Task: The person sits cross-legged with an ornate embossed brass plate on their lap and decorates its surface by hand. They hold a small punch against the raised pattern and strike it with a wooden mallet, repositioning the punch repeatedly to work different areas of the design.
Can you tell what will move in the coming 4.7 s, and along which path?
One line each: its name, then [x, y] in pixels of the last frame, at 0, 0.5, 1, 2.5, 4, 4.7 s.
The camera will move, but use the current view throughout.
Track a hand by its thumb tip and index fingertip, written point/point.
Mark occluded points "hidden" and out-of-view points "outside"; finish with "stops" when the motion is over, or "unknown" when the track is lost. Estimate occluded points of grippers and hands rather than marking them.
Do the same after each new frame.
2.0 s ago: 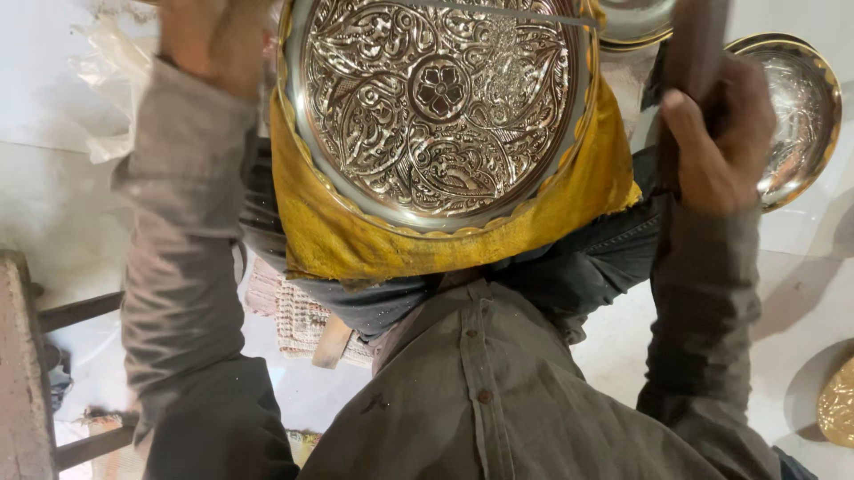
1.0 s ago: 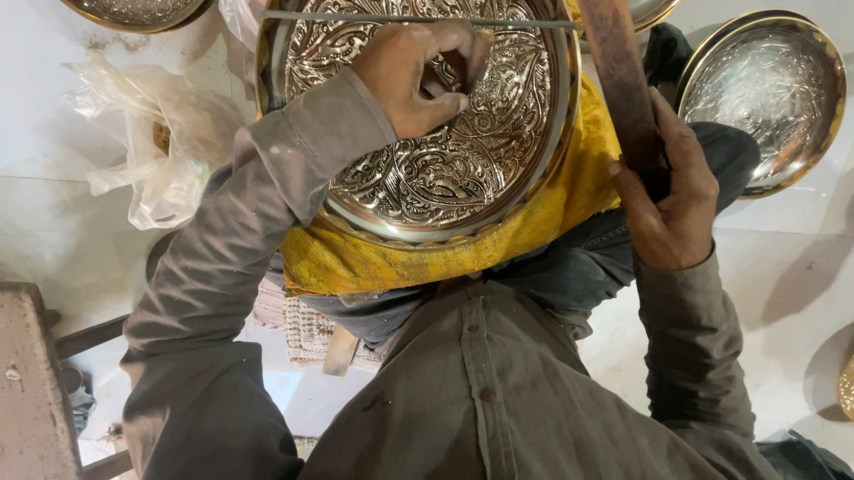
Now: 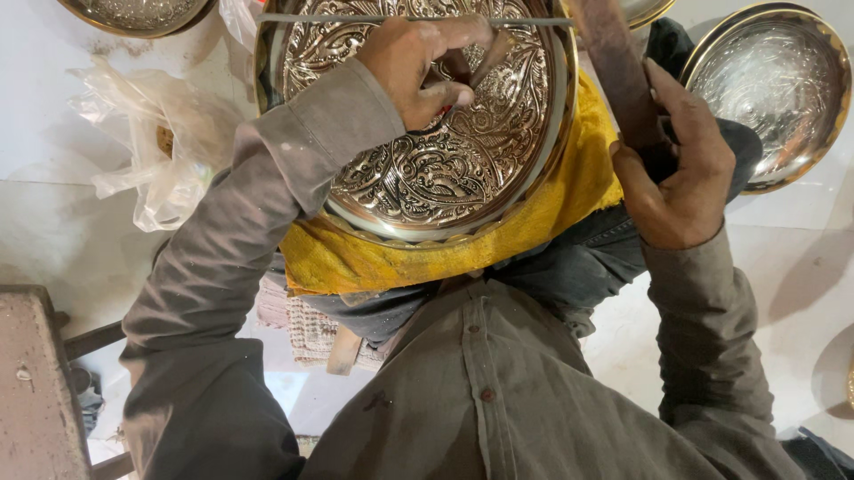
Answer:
small metal punch: [490, 61] [490, 64] [489, 66] [500, 91] [494, 111] [488, 119]
flat wooden mallet: [619, 73] [583, 63] [588, 76] [557, 97] [607, 117] [563, 132]
left hand: [472, 96]/[494, 31] [473, 101]/[488, 49] [470, 98]/[489, 53] [470, 117]/[497, 66] [452, 113]/[493, 99] [446, 123]/[485, 107]
right hand: [621, 149]/[651, 78] [610, 137]/[617, 63] [603, 153]/[619, 78] [582, 196]/[603, 129] [562, 211]/[606, 146] [557, 227]/[589, 166]

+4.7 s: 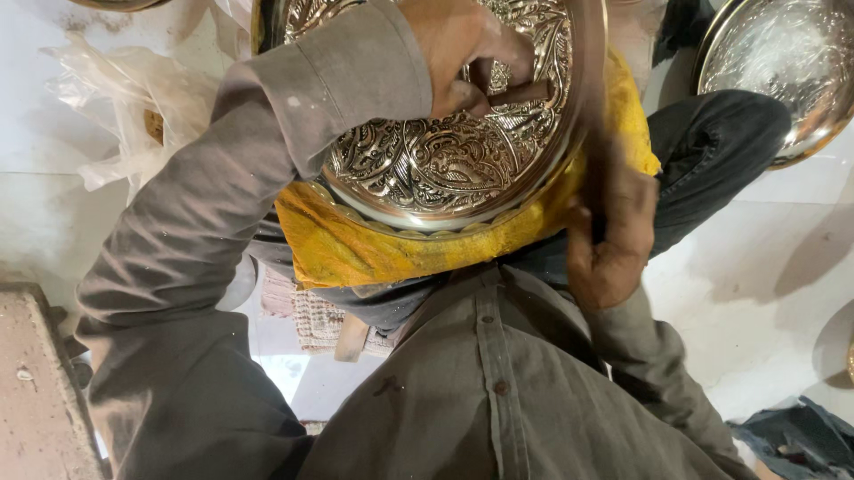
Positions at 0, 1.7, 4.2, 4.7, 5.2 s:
small metal punch: [518, 95] hidden [306, 173] hidden hidden
flat wooden mallet: [598, 107] [646, 79] hidden [658, 4] outside
left hand: [471, 100]/[515, 82] outside/[222, 6] [307, 176]/[305, 186] unknown
right hand: [587, 209]/[627, 143] [598, 152]/[637, 132] unknown

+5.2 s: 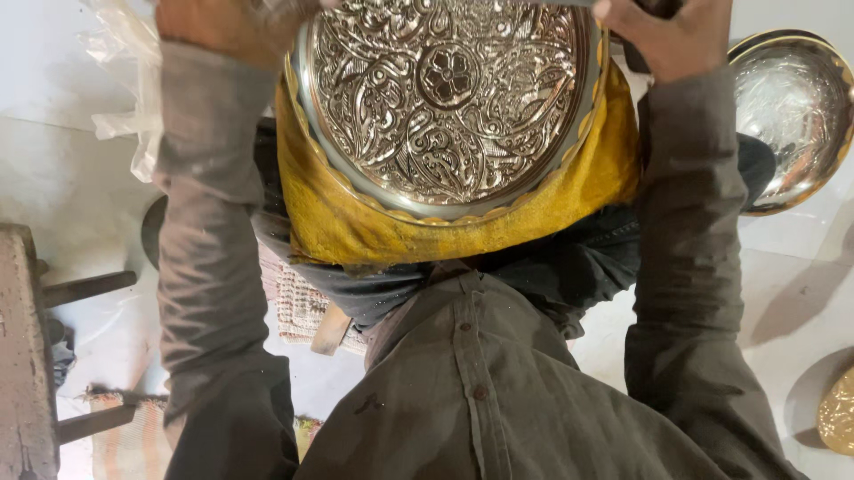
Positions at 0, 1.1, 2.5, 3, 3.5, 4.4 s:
small metal punch: hidden [511, 27] [524, 39] [521, 46] [522, 56] [519, 65]
flat wooden mallet: [643, 21] [650, 56] [604, 53] [639, 68] [664, 86] [643, 98]
left hand: outside [496, 65]/[508, 31] [495, 69]/[518, 32] [498, 78]/[519, 39] [493, 86]/[520, 42] [485, 90]/[521, 48]
right hand: outside [638, 130]/[681, 55] [631, 136]/[660, 60] [616, 136]/[661, 58] [609, 161]/[649, 101] [593, 185]/[632, 116]

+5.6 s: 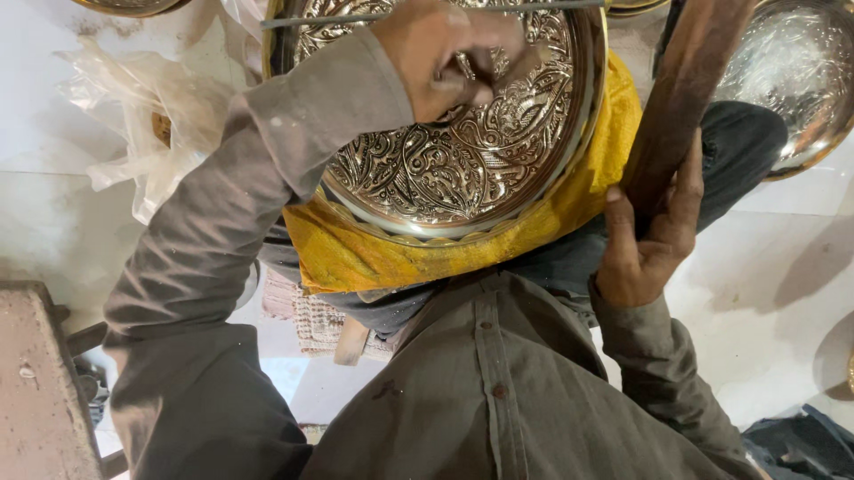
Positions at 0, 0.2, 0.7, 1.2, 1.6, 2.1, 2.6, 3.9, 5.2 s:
small metal punch: [515, 71] [435, 22] [268, 70] [447, 89] [466, 26] [474, 20] [479, 13] [464, 17] [443, 3]
flat wooden mallet: [681, 100] [741, 94] [655, 75] [672, 89] [628, 83] [637, 80] [609, 63] [638, 52] [614, 3]
left hand: [488, 87]/[509, 63] [421, 22]/[418, 13] [293, 63]/[265, 58] [429, 116]/[421, 104] [460, 41]/[454, 25] [455, 35]/[452, 32] [447, 41]/[438, 41] [437, 50]/[433, 47] [422, 29]/[419, 23]
right hand: [619, 197]/[688, 142] [620, 182]/[646, 162] [595, 136]/[638, 115] [625, 146]/[653, 134] [601, 152]/[635, 135] [623, 143]/[647, 116] [612, 109]/[644, 40] [611, 64]/outside outside/[582, 3]

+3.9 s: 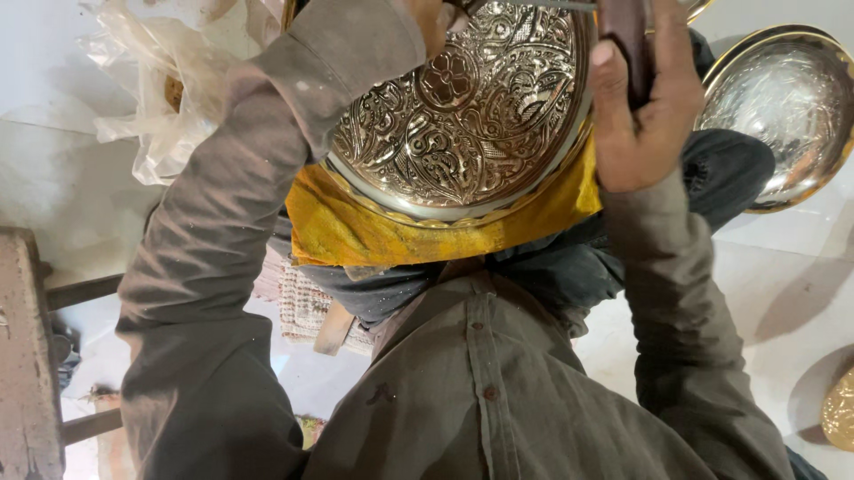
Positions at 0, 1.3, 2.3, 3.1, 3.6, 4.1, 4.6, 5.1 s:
small metal punch: [470, 8] outside outside [442, 5] [431, 11] [424, 14] [418, 15] [413, 22]
flat wooden mallet: [623, 43] outside outside outside outside outside outside outside
left hand: [441, 36]/[439, 34] [429, 14]/[428, 9] [425, 14]/[425, 5] [421, 18]/[417, 6] [423, 25]/[410, 7] [423, 31]/[411, 11] [420, 30]/[399, 14] [411, 35]/[399, 13]
right hand: [598, 52]/outside outside outside/[566, 5] outside outside/[548, 4] outside outside [523, 6]/outside

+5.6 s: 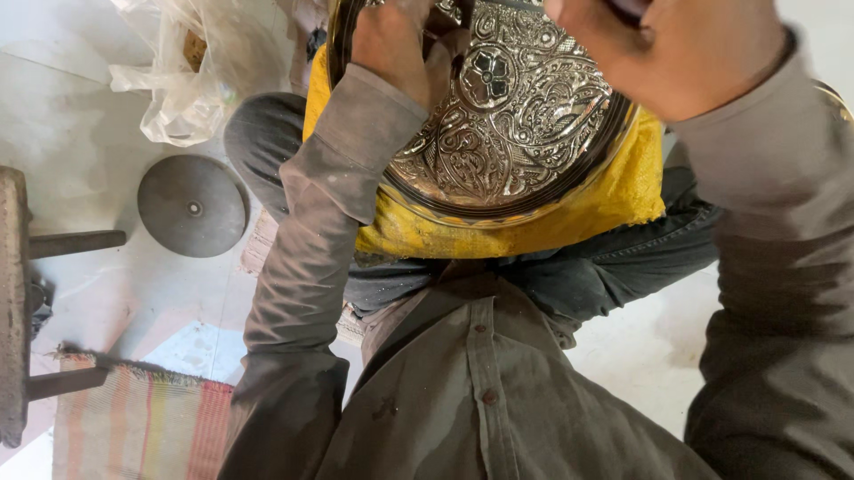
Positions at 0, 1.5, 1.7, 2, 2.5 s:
small metal punch: [466, 16] [451, 24] stops
flat wooden mallet: [627, 8] [602, 10] [603, 13] [574, 19] [568, 15]
left hand: [461, 33]/outside [456, 48]/[440, 2] [457, 48]/[441, 9] [457, 53]/[440, 8] [456, 53]/[434, 4]
right hand: [607, 8]/[616, 15] [558, 16]/[585, 20] [552, 25]/[580, 25] [551, 27]/[575, 27] [543, 18]/[568, 12]

